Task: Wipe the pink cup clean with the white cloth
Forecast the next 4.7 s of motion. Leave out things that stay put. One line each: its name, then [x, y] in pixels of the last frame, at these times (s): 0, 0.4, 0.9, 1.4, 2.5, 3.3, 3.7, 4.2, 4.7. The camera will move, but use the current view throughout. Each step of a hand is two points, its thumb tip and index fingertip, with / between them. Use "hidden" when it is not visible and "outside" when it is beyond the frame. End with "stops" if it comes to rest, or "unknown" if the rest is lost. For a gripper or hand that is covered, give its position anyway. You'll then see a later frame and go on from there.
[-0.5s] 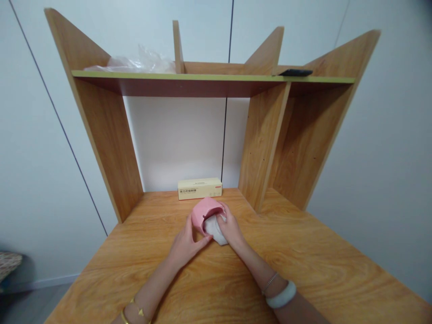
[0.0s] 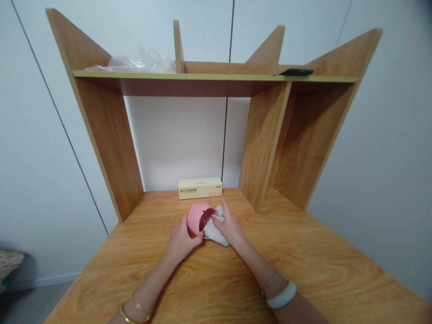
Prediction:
pink cup: [201, 220] [206, 225] [201, 222] [196, 223] [194, 216] [234, 209] stops
white cloth: [215, 230] [217, 230] [215, 230] [222, 226] [203, 246] [203, 246] [203, 246] [204, 243] [202, 222]
left hand: [203, 232]/[192, 211] [206, 239]/[199, 213] [196, 224]/[194, 219] [189, 219]/[189, 225] [189, 214]/[189, 219] [187, 215]/[192, 222] [190, 226]/[193, 228] [186, 238]/[189, 235] [168, 225]/[177, 218]
right hand: [214, 217]/[221, 199] [217, 217]/[218, 198] [214, 218]/[217, 202] [221, 215]/[218, 215] [205, 212]/[208, 204] [246, 206]/[244, 209] [221, 215]/[223, 221] [221, 212]/[225, 216] [225, 216]/[228, 207]

